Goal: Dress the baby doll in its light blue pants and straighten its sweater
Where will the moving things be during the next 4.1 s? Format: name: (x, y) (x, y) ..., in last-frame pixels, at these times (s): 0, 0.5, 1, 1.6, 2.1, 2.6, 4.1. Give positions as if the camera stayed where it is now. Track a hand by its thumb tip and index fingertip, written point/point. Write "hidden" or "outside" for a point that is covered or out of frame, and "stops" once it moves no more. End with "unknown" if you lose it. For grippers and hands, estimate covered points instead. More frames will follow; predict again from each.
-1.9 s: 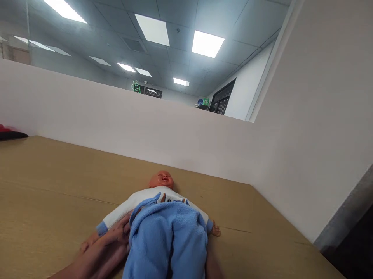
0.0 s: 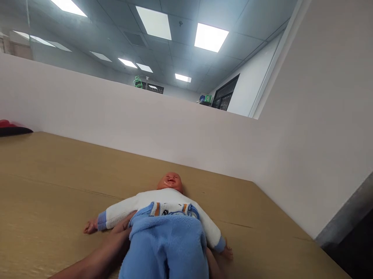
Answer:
baby doll in white sweater: (167, 203) (166, 207) (162, 207) (158, 204) stops
light blue doll pants: (167, 245) (168, 250) (154, 243) (159, 235) (152, 235) (152, 233) hidden
left hand: (148, 230)/(151, 215) (132, 227)/(136, 232) (135, 207)/(137, 212) (139, 209)/(139, 214) (133, 214)/(137, 213) (123, 209)/(124, 207) (103, 216)/(109, 213)

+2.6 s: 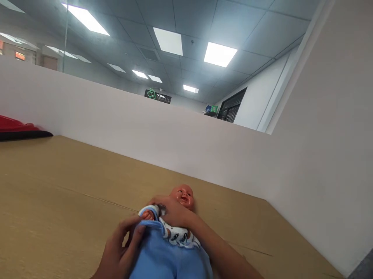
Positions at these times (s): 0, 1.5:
left hand: (143, 226)/(141, 222) (119, 230)/(124, 227)

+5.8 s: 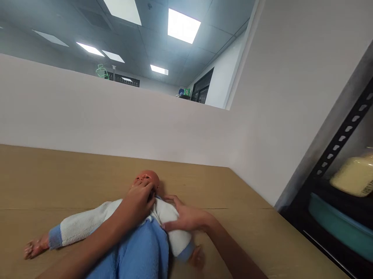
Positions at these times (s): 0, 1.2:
baby doll in white sweater: (140, 217) (144, 209)
left hand: (151, 193)/(155, 196) (114, 214)/(114, 221)
right hand: (160, 229)/(163, 199) (157, 235)/(164, 235)

